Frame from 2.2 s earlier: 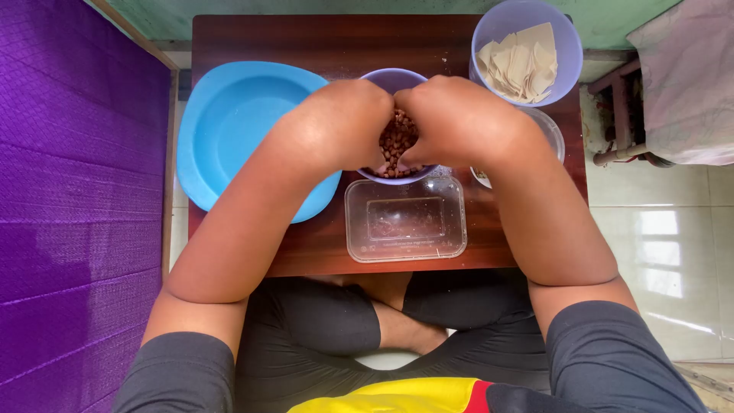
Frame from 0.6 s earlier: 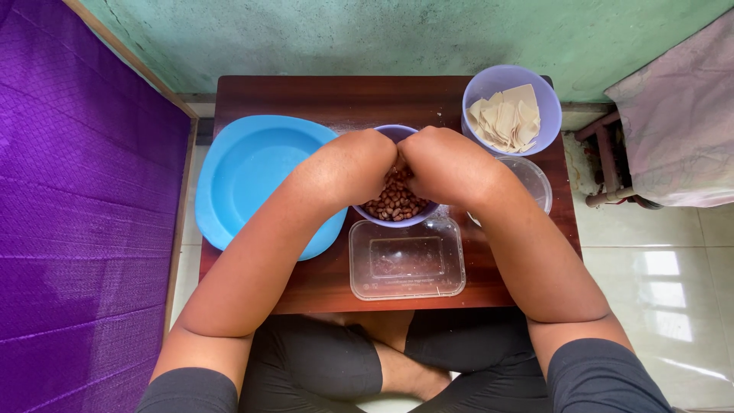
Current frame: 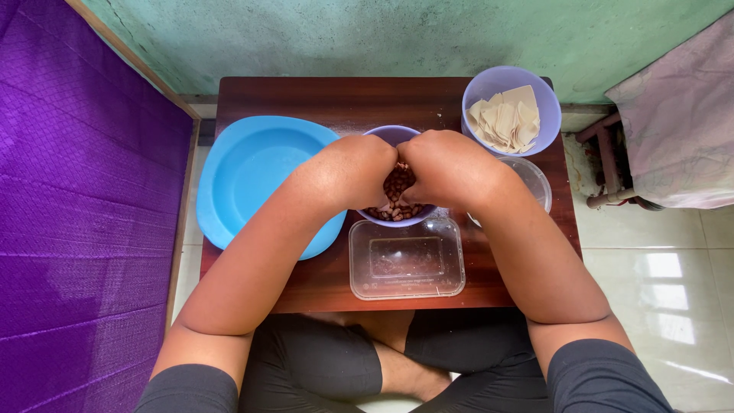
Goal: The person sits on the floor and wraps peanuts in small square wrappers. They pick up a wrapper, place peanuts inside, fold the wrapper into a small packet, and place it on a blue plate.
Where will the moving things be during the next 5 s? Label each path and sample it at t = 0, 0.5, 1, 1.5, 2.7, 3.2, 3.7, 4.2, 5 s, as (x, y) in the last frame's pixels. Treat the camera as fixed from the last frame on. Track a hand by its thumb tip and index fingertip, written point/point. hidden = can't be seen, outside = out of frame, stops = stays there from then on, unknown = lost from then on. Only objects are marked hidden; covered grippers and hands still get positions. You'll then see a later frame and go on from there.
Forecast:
left hand: (384, 205)/(373, 184) (378, 198)/(374, 182) (376, 181)/(373, 177) (376, 183)/(372, 170) (381, 205)/(382, 166) (382, 202)/(380, 164) (381, 201)/(373, 173) (380, 207)/(369, 176) (375, 196)/(371, 179)
right hand: (407, 196)/(416, 174) (405, 194)/(416, 182) (413, 184)/(419, 180) (411, 176)/(415, 172) (403, 209)/(420, 187) (402, 206)/(415, 181) (399, 204)/(407, 181) (404, 205)/(409, 183) (412, 193)/(414, 183)

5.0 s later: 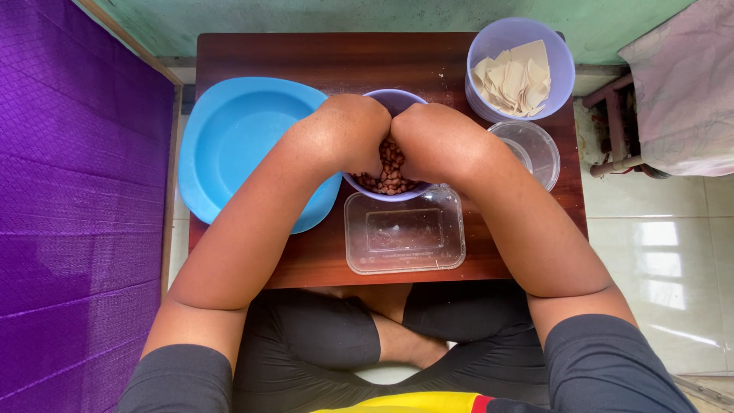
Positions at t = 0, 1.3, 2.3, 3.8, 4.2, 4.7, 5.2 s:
bunch of reddish-brown peanuts: (389, 168) (390, 165) (391, 165) (389, 169) (390, 163) (391, 146) (390, 144)
left hand: (372, 166)/(368, 147) (374, 170)/(374, 130) (379, 179)/(370, 152) (368, 161)/(368, 150) (367, 154)/(369, 145) (373, 151)/(368, 135) (375, 157)/(365, 143)
right hand: (411, 162)/(413, 152) (398, 178)/(403, 146) (394, 180)/(406, 152) (407, 158)/(410, 149) (407, 153)/(410, 140) (402, 145)/(413, 129) (403, 148)/(404, 132)

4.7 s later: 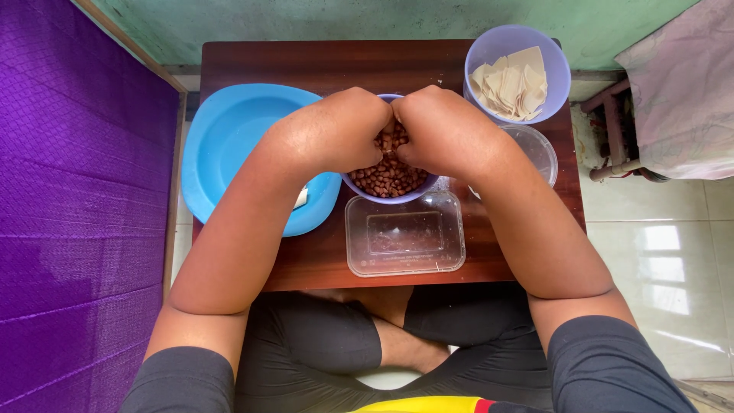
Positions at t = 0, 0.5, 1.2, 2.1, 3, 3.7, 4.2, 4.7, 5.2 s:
bunch of reddish-brown peanuts: (391, 149) (390, 148) (385, 148) (389, 163) (394, 167) (471, 144) stops
left hand: (373, 154)/(368, 140) (375, 160)/(365, 147) (353, 147)/(367, 154) (355, 151)/(356, 155) (372, 164)/(372, 149) (503, 100)/(500, 85) (540, 120)/(544, 110) (512, 101)/(515, 92) (505, 95)/(509, 88)
right hand: (402, 149)/(412, 133) (402, 151)/(403, 136) (402, 149)/(396, 145) (424, 144)/(403, 143) (421, 157)/(426, 152) (614, 66)/(632, 41) (584, 114)/(581, 93) (544, 141)/(537, 108) (537, 136)/(527, 110)

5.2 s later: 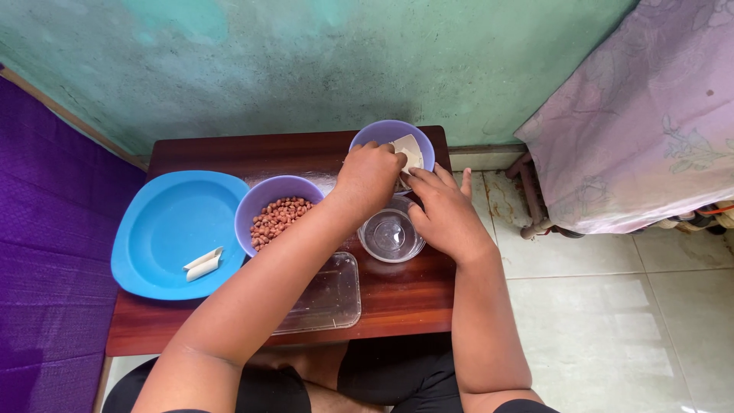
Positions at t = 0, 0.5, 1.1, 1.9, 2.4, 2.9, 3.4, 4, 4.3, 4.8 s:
small square cream wrapper: hidden hidden hidden hidden hidden (391, 175) (386, 180) (355, 212) (359, 264) (358, 270)
left hand: (392, 173)/(395, 167) (391, 167)/(390, 165) (389, 187)/(398, 172) (386, 186)/(390, 175) (389, 187)/(394, 173) (399, 186)/(401, 153) (388, 196)/(388, 170) (346, 223)/(338, 209) (349, 278)/(343, 269) (342, 279)/(326, 270)
right hand: (411, 206)/(404, 185) (408, 205)/(401, 180) (407, 204)/(401, 179) (403, 206)/(399, 176) (404, 199)/(405, 169) (403, 204)/(393, 168) (393, 219)/(381, 188) (383, 237)/(372, 214) (365, 285)/(377, 255) (378, 267)/(373, 264)

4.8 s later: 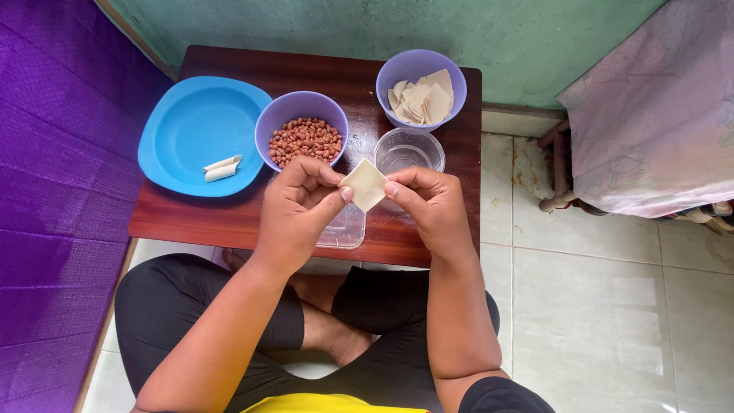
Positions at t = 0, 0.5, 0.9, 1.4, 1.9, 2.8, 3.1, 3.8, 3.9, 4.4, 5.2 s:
small square cream wrapper: (365, 185) (360, 188) (354, 190) (352, 191) (347, 183) (352, 190) (351, 194) (354, 199) (357, 203) (356, 201) (348, 193)
left hand: (348, 191)/(334, 179) (351, 190)/(339, 163) (348, 195)/(337, 165) (349, 198)/(339, 172) (336, 187)/(333, 177) (342, 193)/(333, 166) (348, 195)/(336, 163) (347, 196)/(339, 168) (350, 199)/(341, 169) (358, 197)/(348, 165) (343, 185)/(343, 178)
right hand: (386, 185)/(381, 182) (383, 185)/(374, 188) (376, 184)/(370, 187) (371, 185)/(367, 186) (368, 182)/(364, 175) (356, 190)/(360, 161) (356, 187)/(357, 176) (351, 189)/(353, 173) (357, 183)/(356, 174) (358, 182)/(357, 173) (353, 187)/(350, 179)

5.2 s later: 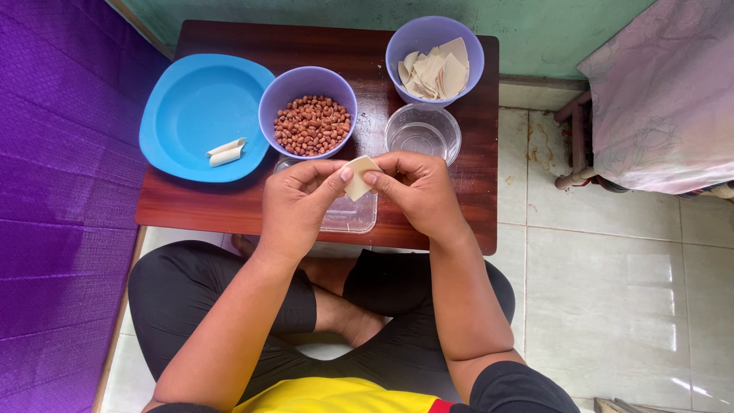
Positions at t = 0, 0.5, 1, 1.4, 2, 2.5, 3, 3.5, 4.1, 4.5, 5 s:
left hand: (354, 170)/(352, 162) (367, 184)/(363, 168) (353, 187)/(351, 178) (365, 183)/(354, 152) (356, 179)/(350, 161) (361, 178)/(353, 161) (351, 170)/(344, 157) (343, 168)/(337, 156) (333, 162)/(330, 148) (324, 160)/(334, 149) (336, 171)/(329, 155)

